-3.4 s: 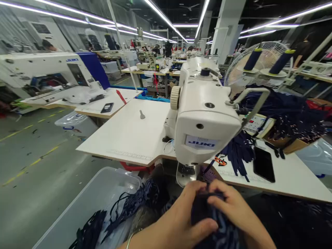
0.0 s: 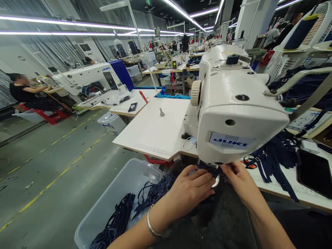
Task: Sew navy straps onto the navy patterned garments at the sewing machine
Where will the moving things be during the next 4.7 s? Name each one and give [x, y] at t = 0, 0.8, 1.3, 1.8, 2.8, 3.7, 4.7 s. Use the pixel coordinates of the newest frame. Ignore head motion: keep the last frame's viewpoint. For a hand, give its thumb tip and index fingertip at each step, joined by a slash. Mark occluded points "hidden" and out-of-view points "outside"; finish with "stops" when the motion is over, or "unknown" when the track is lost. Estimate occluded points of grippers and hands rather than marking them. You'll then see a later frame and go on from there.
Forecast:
navy patterned garment: [205, 199] [210, 201] [211, 203] [212, 201] [213, 195] [215, 194] [231, 202]
left hand: [214, 191]/[218, 181] [217, 186]/[213, 172] [217, 188]/[213, 173] [216, 191]/[210, 172] [217, 188]/[215, 173] [217, 189]/[211, 172] [231, 241]/[221, 222]
right hand: [221, 164]/[219, 162] [214, 157]/[209, 151] [218, 157]/[211, 154] [215, 158]/[208, 152] [215, 157]/[209, 154] [221, 166]/[219, 165] [240, 193]/[239, 198]

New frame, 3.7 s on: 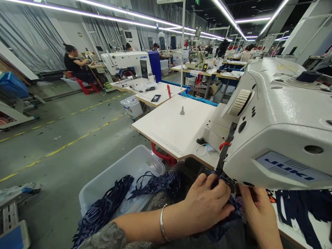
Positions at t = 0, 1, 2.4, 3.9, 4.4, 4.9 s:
navy patterned garment: [227, 211] [247, 228] [229, 206] [247, 216] [216, 186] [225, 185]
left hand: [234, 207]/[229, 187] outside/[230, 243] [227, 203]/[232, 191] outside/[235, 193] [204, 186]/[211, 176] [213, 198]/[228, 195]
right hand: [240, 185]/[237, 183] [262, 224]/[257, 228] [237, 185]/[239, 187] unknown

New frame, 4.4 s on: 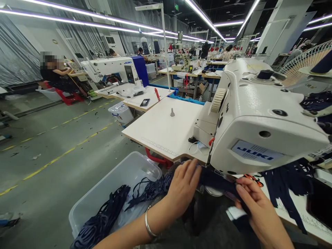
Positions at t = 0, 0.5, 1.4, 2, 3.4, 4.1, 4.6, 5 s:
navy patterned garment: [207, 180] [215, 178] [215, 178] [215, 177] [221, 207] [244, 215] [252, 207] [233, 219]
left hand: [197, 182]/[202, 172] [206, 192]/[219, 187] [205, 189]/[217, 183] [204, 189]/[217, 183] [218, 228]/[221, 207] [170, 183]/[161, 189] [146, 164]/[140, 163] [178, 163]/[177, 165]
right hand: [237, 186]/[237, 183] [229, 186]/[228, 176] [225, 179]/[218, 172] [224, 179]/[219, 176] [222, 211]/[224, 218] outside outside [249, 204]/[250, 197]

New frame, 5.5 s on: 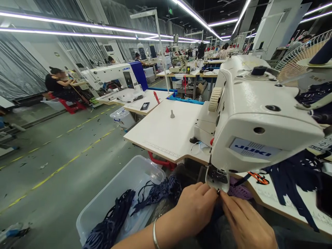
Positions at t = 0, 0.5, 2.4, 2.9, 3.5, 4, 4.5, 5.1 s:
navy patterned garment: [217, 214] [219, 213] [221, 208] [222, 213] [227, 216] [221, 206] [219, 187] [216, 179]
short navy strap: hidden hidden hidden hidden [246, 216] [248, 227] [239, 181] hidden
right hand: [227, 209]/[220, 195] [229, 205]/[225, 193] [228, 200]/[226, 203] [231, 205]/[225, 210] [228, 214]/[230, 215] [232, 220]/[232, 222] [227, 190]/[225, 186] [227, 175]/[227, 173]

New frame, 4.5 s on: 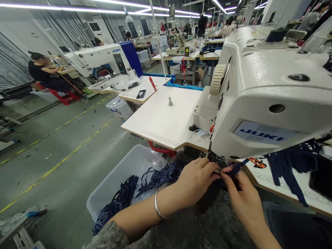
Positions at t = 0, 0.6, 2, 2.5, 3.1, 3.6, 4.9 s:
navy patterned garment: [218, 173] [215, 165] [215, 162] [215, 162] [212, 160] [215, 200] [207, 181]
short navy strap: [238, 167] hidden hidden hidden hidden [235, 173] [234, 177]
left hand: [220, 177]/[218, 173] [212, 184]/[223, 178] [222, 180]/[222, 165] [221, 180]/[218, 164] [225, 181]/[223, 166] [212, 176]/[206, 181] [205, 184]/[208, 183]
right hand: [225, 176]/[224, 172] [226, 161]/[226, 159] [224, 152]/[222, 146] [223, 153]/[220, 148] [225, 155]/[221, 151] [229, 178]/[237, 185] [230, 181]/[229, 178]

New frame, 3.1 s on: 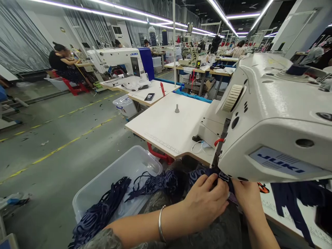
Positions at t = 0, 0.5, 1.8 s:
navy patterned garment: [215, 176] [217, 222] [211, 198]
left hand: [229, 202]/[228, 184] [217, 194]/[210, 199] [209, 202]/[211, 201]
right hand: [230, 172]/[225, 168] [234, 199]/[241, 208] [236, 203]/[233, 199]

